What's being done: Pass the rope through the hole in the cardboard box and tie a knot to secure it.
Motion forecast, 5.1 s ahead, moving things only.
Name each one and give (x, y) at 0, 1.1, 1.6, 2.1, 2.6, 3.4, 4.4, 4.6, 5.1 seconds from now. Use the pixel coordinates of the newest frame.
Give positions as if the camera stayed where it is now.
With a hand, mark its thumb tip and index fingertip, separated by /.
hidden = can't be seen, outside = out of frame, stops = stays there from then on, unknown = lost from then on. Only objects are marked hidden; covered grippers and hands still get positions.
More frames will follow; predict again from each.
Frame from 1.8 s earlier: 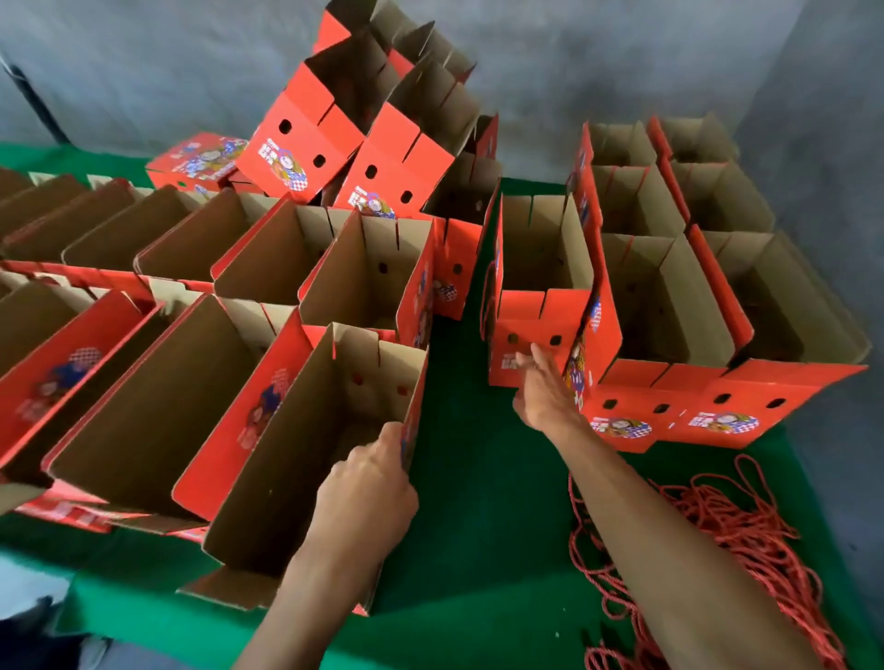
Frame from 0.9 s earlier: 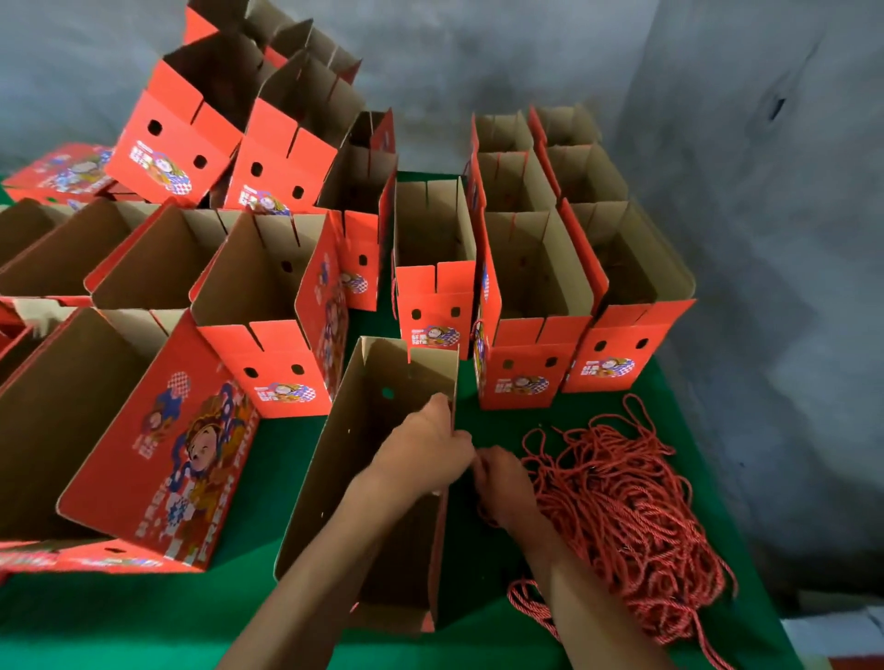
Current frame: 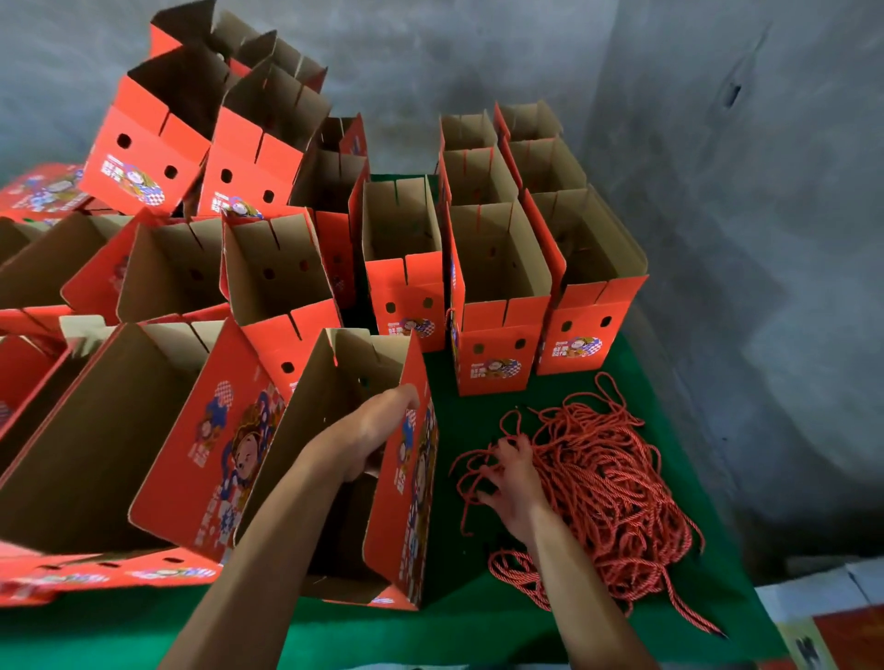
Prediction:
red cardboard fruit box: (352, 470) (342, 462) (343, 461) (358, 464) (367, 461) (355, 450) (369, 441) (367, 443) (387, 444)
short red rope: (467, 477) (453, 415) (442, 419) (450, 445) (446, 447) (454, 452) (473, 452) (472, 453) (456, 432)
left hand: (419, 401)/(419, 415) (392, 418)/(401, 422) (404, 401)/(427, 420) (432, 424)/(442, 426) (418, 426)/(415, 428) (421, 481)/(419, 476) (418, 434)/(418, 433) (419, 433)/(419, 436) (444, 443)/(461, 462)
right hand: (498, 442)/(514, 431) (426, 423)/(423, 424) (425, 420)/(419, 431) (440, 415)/(435, 441) (440, 433)/(443, 444) (441, 457)/(446, 475) (443, 461)/(440, 477) (441, 464)/(439, 482) (452, 461)/(452, 491)

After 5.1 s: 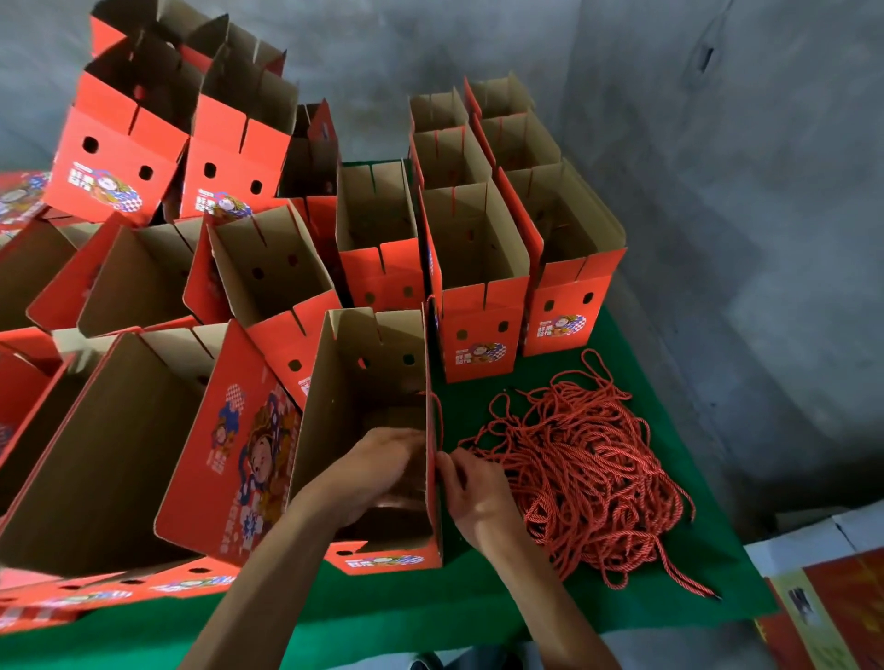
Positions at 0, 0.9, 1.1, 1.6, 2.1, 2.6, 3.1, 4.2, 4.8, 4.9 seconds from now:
red cardboard fruit box: (370, 439) (372, 443) (366, 439) (424, 440) (418, 403) (369, 450) (341, 460) (333, 460) stops
short red rope: hidden hidden hidden hidden hidden hidden (476, 457) (469, 450) (461, 466) (464, 479)
left hand: (428, 434)/(448, 451) (361, 412)/(394, 390) (297, 408)/(339, 394) (349, 401)/(360, 403) (387, 383)/(394, 374) (429, 395)/(420, 382) (426, 396)/(415, 372) (362, 412)/(363, 421) (371, 364)/(385, 390) (380, 366)/(396, 386)
right hand: (439, 450)/(441, 481) (476, 501)/(474, 491) (468, 485)/(479, 488) (520, 400)/(518, 403) (580, 391)/(579, 378) (546, 396)/(540, 373) (539, 448)/(543, 441) (470, 476)/(477, 486) (422, 411)/(417, 415) (422, 411)/(418, 415)

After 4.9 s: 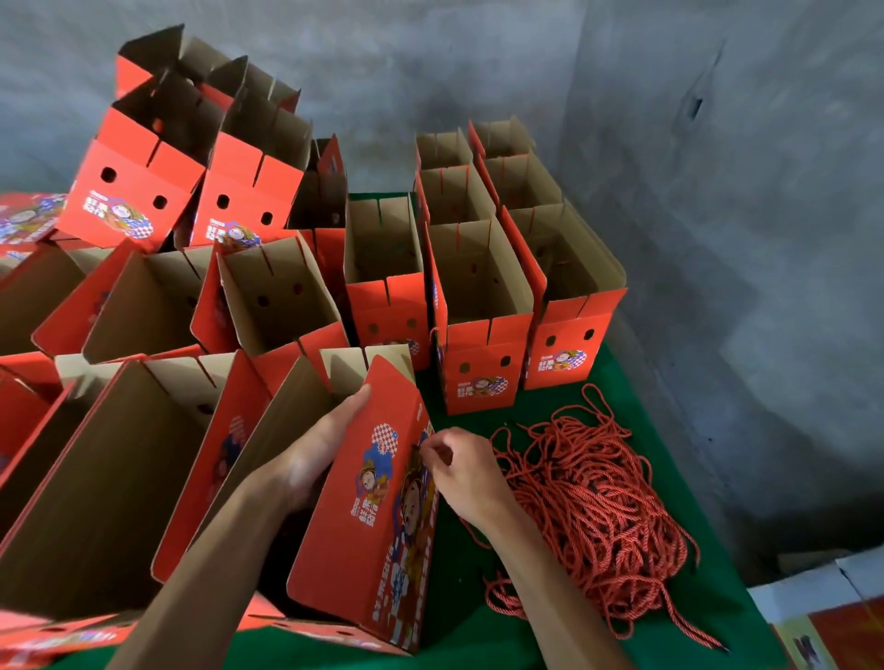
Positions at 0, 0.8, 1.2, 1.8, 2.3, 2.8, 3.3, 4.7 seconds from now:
red cardboard fruit box: (334, 497) hidden hidden (342, 496) (347, 493) (303, 491) (301, 491) (313, 487)
short red rope: (467, 518) (462, 504) (461, 499) (461, 483) (467, 483) (485, 461) (463, 495) (396, 475)
right hand: (426, 446)/(421, 450) (456, 449)/(458, 481) (489, 482)/(489, 513) (459, 493)/(456, 512) (495, 463)/(483, 471) (564, 456)/(561, 457) (515, 442)/(511, 448) (391, 518)/(389, 527)

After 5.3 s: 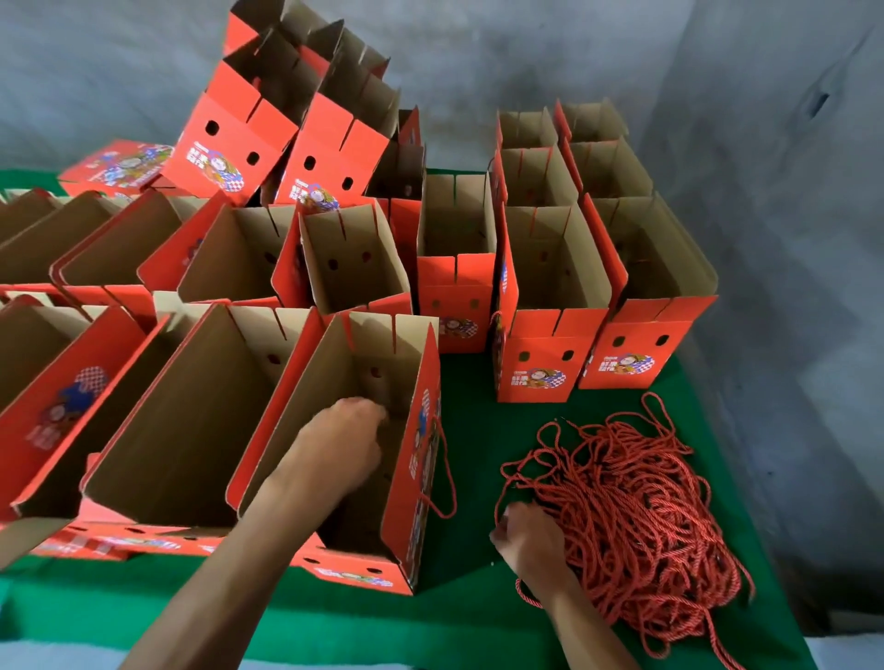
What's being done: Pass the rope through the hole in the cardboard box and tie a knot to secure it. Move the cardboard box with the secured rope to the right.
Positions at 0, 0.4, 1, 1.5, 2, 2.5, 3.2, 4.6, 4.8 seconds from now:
red cardboard fruit box: (359, 449) (354, 453) (384, 454) (462, 452) (423, 456) (409, 472) (451, 418) (476, 399) (471, 385)
left hand: (377, 431)/(392, 416) (295, 393)/(331, 383) (342, 394)/(357, 403) (393, 389)/(401, 389) (475, 405)/(466, 391) (506, 457)/(499, 433) (485, 467)/(501, 449) (428, 377)/(440, 365) (431, 367)/(448, 367)
right hand: (498, 530)/(507, 537) (466, 469)/(456, 462) (458, 428)/(452, 411) (553, 391)/(547, 393) (547, 415)/(549, 409) (534, 431)/(535, 439) (569, 423)/(563, 417) (572, 415)/(529, 440) (561, 404)/(524, 429)

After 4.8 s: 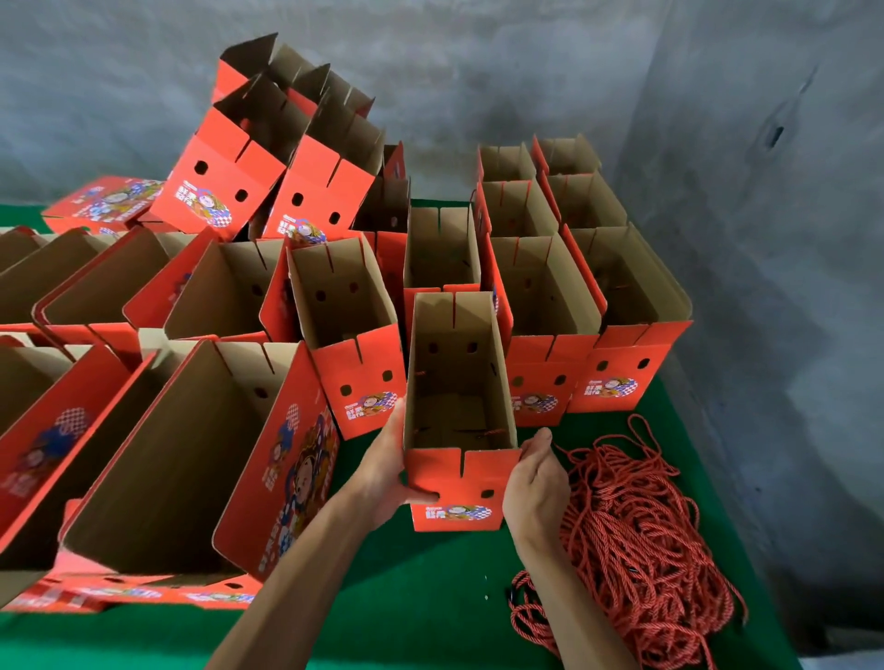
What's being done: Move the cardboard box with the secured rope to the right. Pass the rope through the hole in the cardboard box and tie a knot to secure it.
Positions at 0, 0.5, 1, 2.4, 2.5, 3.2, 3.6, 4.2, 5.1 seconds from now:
red cardboard fruit box: (460, 414) (451, 377) (455, 339) (447, 277) stops
red cardboard fruit box: (348, 332) (348, 332) (348, 332) (361, 284) (372, 298) (393, 451) (388, 474) (380, 491) (374, 492)
short red rope: hidden hidden hidden hidden hidden hidden hidden (499, 472) (484, 532)
left hand: (420, 399)/(436, 399) (427, 386)/(417, 370) (428, 326)/(420, 325) (422, 325)/(416, 333) (429, 336)/(426, 333) (477, 428)/(461, 460) (473, 427)/(476, 437) (451, 440)/(451, 422) (439, 440)/(437, 452)
right hand: (548, 432)/(513, 458) (496, 410)/(500, 417) (474, 379)/(492, 374) (433, 354)/(436, 334) (436, 358)/(436, 342) (477, 386)/(451, 383) (523, 474)/(520, 466) (492, 470)/(495, 481) (502, 542)/(510, 558)

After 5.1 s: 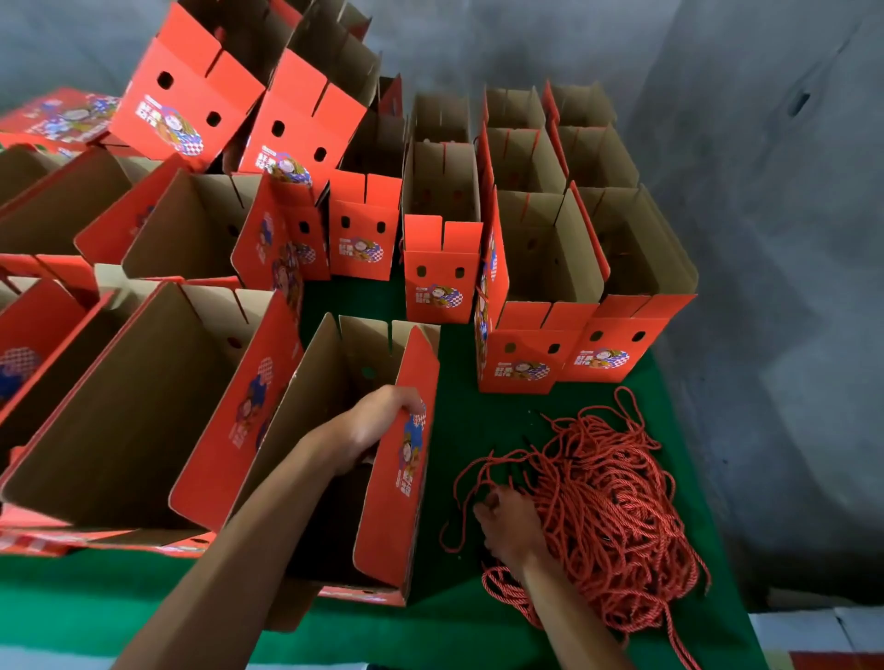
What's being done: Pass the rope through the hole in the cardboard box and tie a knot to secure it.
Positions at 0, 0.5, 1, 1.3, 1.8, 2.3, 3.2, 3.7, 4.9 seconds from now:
red cardboard fruit box: (345, 463) (342, 457) (334, 455) (330, 453) (336, 453) (340, 449) (344, 454) (330, 450) (322, 448)
short red rope: (463, 495) (466, 471) (470, 478) (470, 478) (470, 483) (460, 455) (451, 470) (463, 445) (420, 470)
left hand: (422, 404)/(419, 415) (416, 405)/(421, 417) (383, 402)/(407, 407) (374, 396)/(386, 405) (405, 395)/(418, 425) (405, 426)/(406, 435) (421, 450)/(430, 432) (404, 433)/(403, 429) (369, 434)/(373, 441)
right hand: (479, 505)/(486, 521) (437, 520)/(447, 531) (436, 420)/(434, 423) (431, 414)/(429, 420) (429, 409)/(419, 420) (465, 472)/(461, 472) (480, 476)/(480, 481) (483, 469)/(477, 482) (419, 476)/(418, 478)

